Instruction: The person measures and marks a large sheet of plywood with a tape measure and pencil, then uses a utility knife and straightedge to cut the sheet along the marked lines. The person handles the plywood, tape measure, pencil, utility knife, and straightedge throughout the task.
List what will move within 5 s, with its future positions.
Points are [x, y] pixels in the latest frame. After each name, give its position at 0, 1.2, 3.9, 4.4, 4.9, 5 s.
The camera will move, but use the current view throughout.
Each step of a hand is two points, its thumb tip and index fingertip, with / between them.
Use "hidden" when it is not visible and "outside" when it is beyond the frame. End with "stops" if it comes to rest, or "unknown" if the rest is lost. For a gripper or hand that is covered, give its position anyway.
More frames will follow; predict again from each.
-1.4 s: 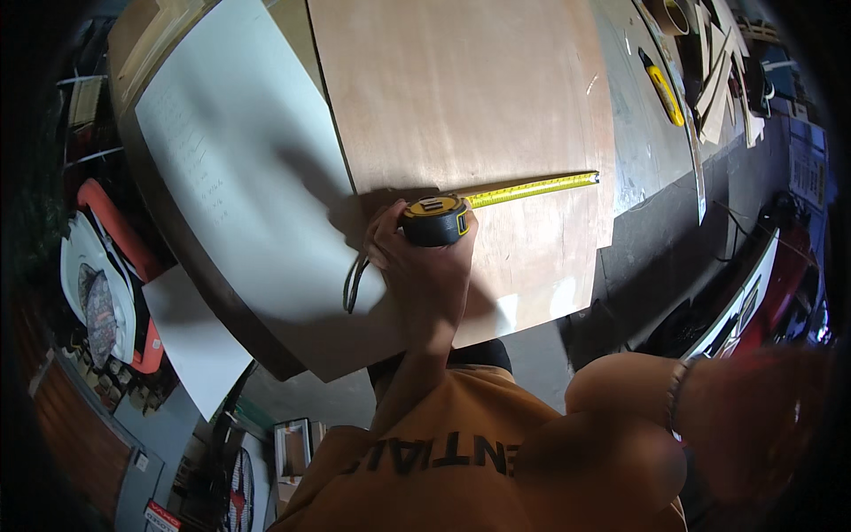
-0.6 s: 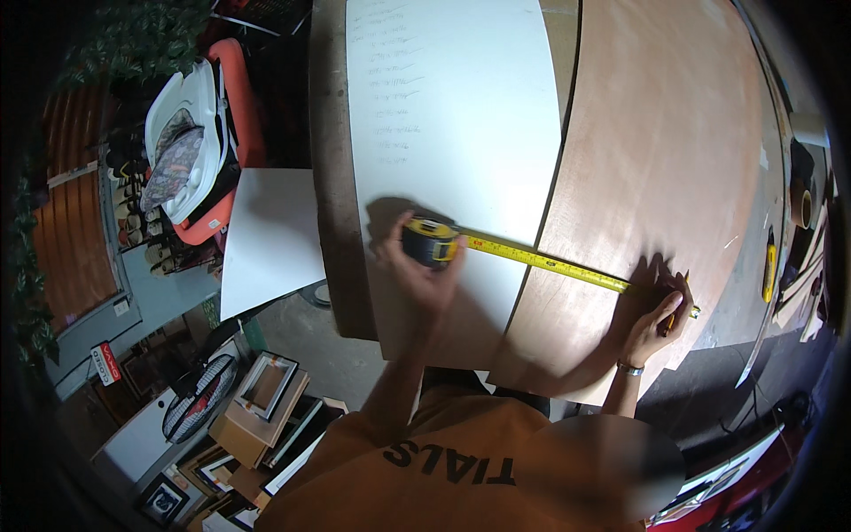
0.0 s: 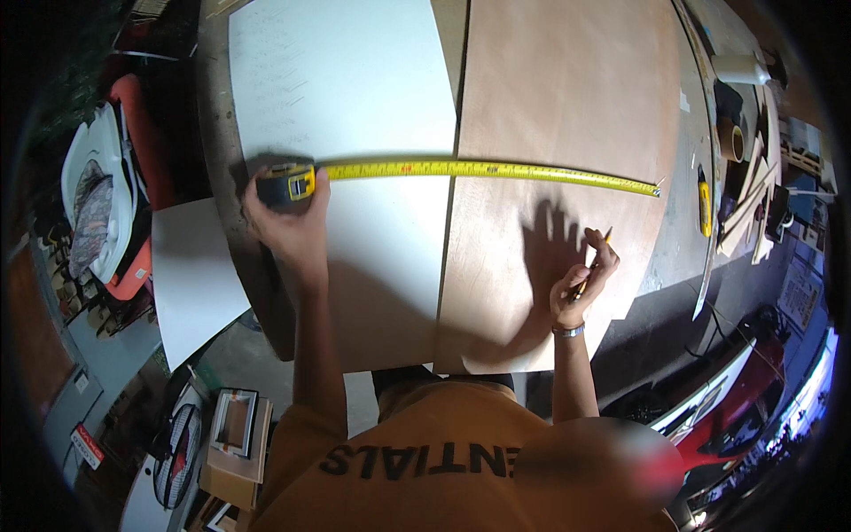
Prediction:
yellow and black tape measure: [287, 184] [318, 151] [320, 152] [320, 153] [308, 156] [301, 155]
yellow pencil: [592, 266] [539, 269] hidden hidden hidden hidden
left hand: [319, 178]/[265, 172] [349, 147]/[288, 140] [352, 146]/[290, 138] [352, 148]/[291, 140] [332, 143]/[291, 140] [340, 142]/[278, 137]
right hand: [582, 262]/[592, 232] [525, 264]/[527, 243] unknown

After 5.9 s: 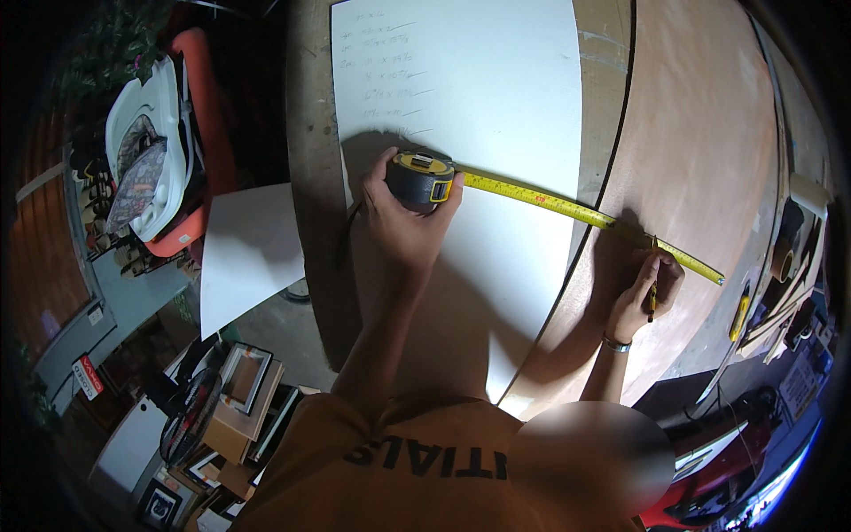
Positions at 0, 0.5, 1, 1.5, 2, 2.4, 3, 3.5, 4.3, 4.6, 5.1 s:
yellow and black tape measure: [420, 180] [414, 176] [399, 173] [401, 175] [401, 175] [399, 178] [399, 166] [435, 137] [431, 165] [441, 132] [497, 104]
yellow pencil: [653, 282] [650, 285] [650, 275] [655, 280] [655, 278] [655, 279] [519, 316] [532, 383] [678, 390] hidden hidden
large plywood sheet: [685, 193] [685, 193] [685, 193] [685, 193] [685, 193] [685, 193] [674, 239] [678, 249] [651, 194] [649, 219] [662, 231]
left hand: [456, 181]/[394, 156] [450, 175]/[386, 148] [442, 172]/[379, 148] [442, 174]/[379, 148] [445, 174]/[378, 150] [441, 174]/[376, 150] [442, 159]/[385, 142] [474, 135]/[414, 121] [467, 159]/[415, 147] [478, 133]/[428, 120] [530, 112]/[480, 89]
right hand: [653, 258]/[653, 252] [646, 257]/[647, 252] [641, 248]/[641, 242] [638, 254]/[629, 247] [637, 252]/[628, 246] [637, 253]/[627, 249] [526, 334]/[520, 326] [525, 398]/[529, 388] [673, 371]/[669, 380] [668, 387]/[654, 396] [664, 418]/[663, 413]

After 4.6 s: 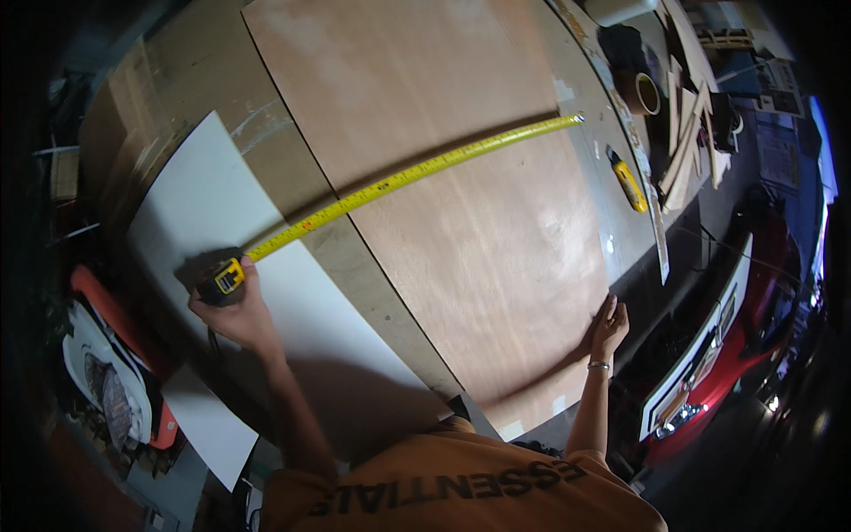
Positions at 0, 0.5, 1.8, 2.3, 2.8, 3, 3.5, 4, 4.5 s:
yellow and black tape measure: [222, 279] [233, 235] [209, 255] [200, 256] [212, 259] [214, 254] [202, 247] [192, 256] [161, 335]
yellow pencil: hidden hidden [474, 253] [473, 250] [484, 252] [479, 252] [451, 366] hidden hidden
large plywood sheet: [452, 186] [475, 184] [475, 184] [475, 184] [475, 184] [475, 184] [475, 184] [475, 184] [582, 289]
left hand: [244, 258]/[210, 277] [259, 216]/[216, 236] [228, 233]/[195, 250] [226, 233]/[188, 260] [231, 238]/[193, 256] [235, 233]/[195, 252] [229, 224]/[192, 243] [220, 236]/[194, 256] [168, 323]/[170, 315]
right hand: [614, 297]/[609, 313] [634, 324]/[633, 319] [444, 227]/[446, 222] [450, 227]/[454, 222] [458, 229]/[455, 219] [458, 224]/[453, 217] [431, 362]/[433, 358] [457, 416]/[449, 407] [577, 420]/[569, 422]

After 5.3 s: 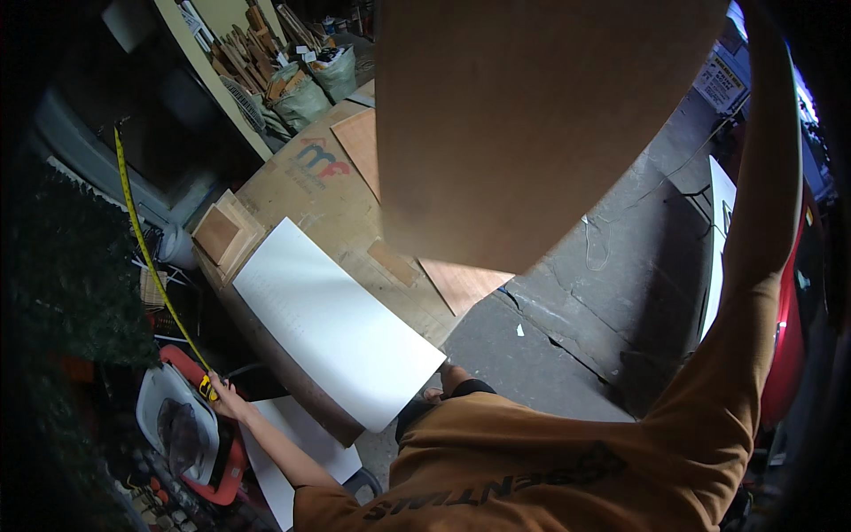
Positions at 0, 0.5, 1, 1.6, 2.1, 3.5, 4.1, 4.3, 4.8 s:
yellow and black tape measure: [210, 387] [251, 430] [286, 395] [321, 307] [320, 303] [325, 306] [325, 305] [325, 302] [385, 353]
yellow pencil: hidden hidden hidden [511, 219] [502, 207] [421, 206] [420, 206] [447, 188] [594, 265]
large plywood sheet: [525, 113] [425, 179] [437, 235] [439, 224] stops
left hand: [210, 370]/[212, 375] [250, 417]/[249, 425] [292, 381]/[274, 390] [333, 297]/[311, 309] [331, 290]/[308, 306] [335, 294]/[311, 306] [337, 293]/[310, 303] [338, 290]/[315, 302] [398, 339]/[370, 349]
right hand: outside [411, 37]/[429, 50] [420, 134]/[428, 139] [498, 206]/[491, 206] [487, 203]/[484, 203] [406, 216]/[406, 220] [405, 216]/[406, 220] [437, 186]/[430, 191] [582, 256]/[578, 256]

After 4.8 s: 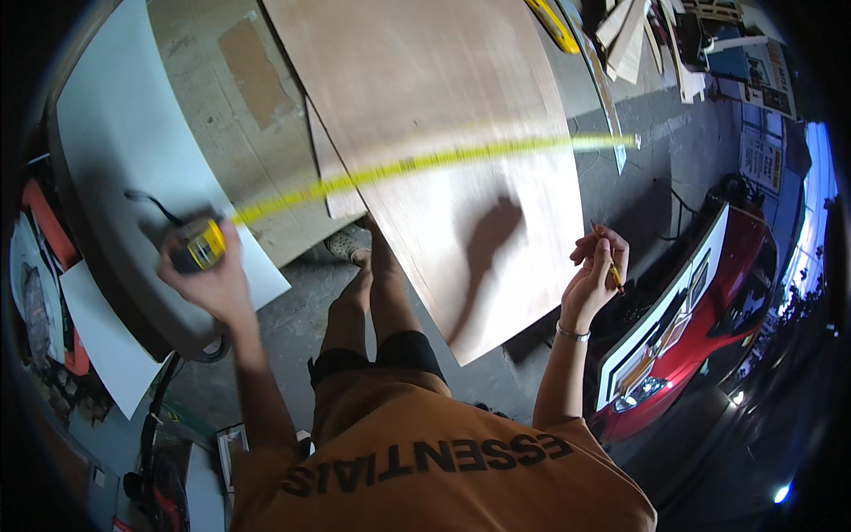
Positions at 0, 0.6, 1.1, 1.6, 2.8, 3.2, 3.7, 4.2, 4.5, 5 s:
yellow and black tape measure: [198, 245] [250, 327] [262, 335] [266, 336] [274, 345] [352, 339] [531, 223] outside outside outside
yellow pencil: [612, 266] [524, 249] [481, 253] [482, 256] [597, 224] [585, 225] [569, 228] [606, 9] outside outside
large plywood sheet: [452, 120] [452, 120] [452, 120] [452, 120] [452, 120] [452, 120] [452, 120] [417, 85] [333, 93] [42, 181]
yellow utility knife: [552, 24] [552, 24] [552, 24] [552, 24] [552, 24] [552, 24] [552, 24] [552, 24] [552, 24] outside
left hand: [226, 219]/[176, 233] [268, 300]/[225, 324] [280, 306]/[236, 332] [281, 307]/[239, 333] [289, 314]/[246, 337] [394, 296]/[316, 310] [468, 263]/[423, 224] [368, 256]/[389, 267] [212, 317]/[242, 321] unknown
right hand: [606, 237]/[599, 228] [502, 229]/[492, 227] [455, 235]/[443, 238] [455, 235]/[446, 240] [615, 220]/[579, 190] [765, 358]/[782, 317] [507, 232]/[522, 191] outside outside [515, 24]/[518, 13]

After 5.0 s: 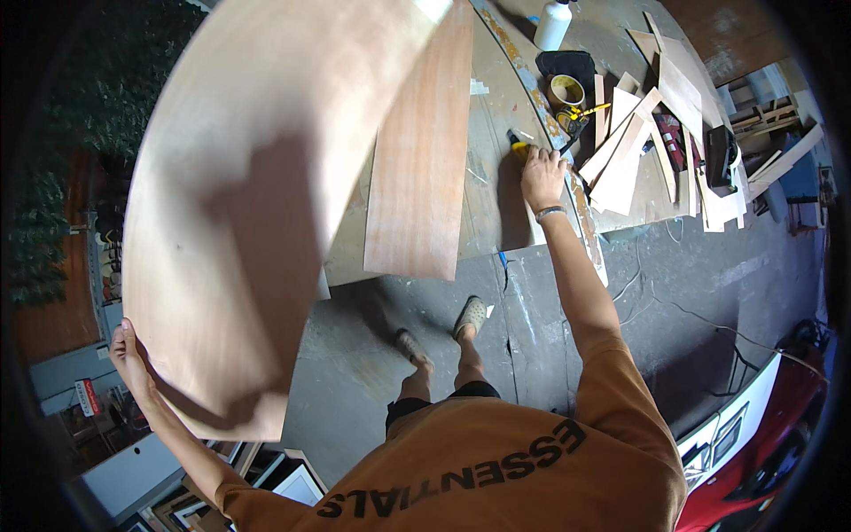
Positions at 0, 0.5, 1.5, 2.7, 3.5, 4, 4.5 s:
large plywood sheet: [246, 186] [324, 205] [358, 197] [394, 200] stops
yellow utility knife: [520, 148] [542, 280] [538, 308] [487, 320] [474, 342] [473, 332] [472, 331]
long worn metal straightedge: [549, 122] [549, 122] [549, 122] [423, 136] [381, 139] [393, 149] [394, 151]
left hand: [124, 317]/[135, 335] [170, 247]/[171, 252] [230, 191]/[219, 201] [268, 199]/[252, 193] [409, 212]/[384, 156] stops
right hand: [527, 165]/[532, 156] [532, 270]/[530, 272] [532, 300]/[533, 302] [483, 322]/[499, 317] [470, 347]/[480, 330] [464, 342]/[474, 316] [463, 344]/[476, 313]

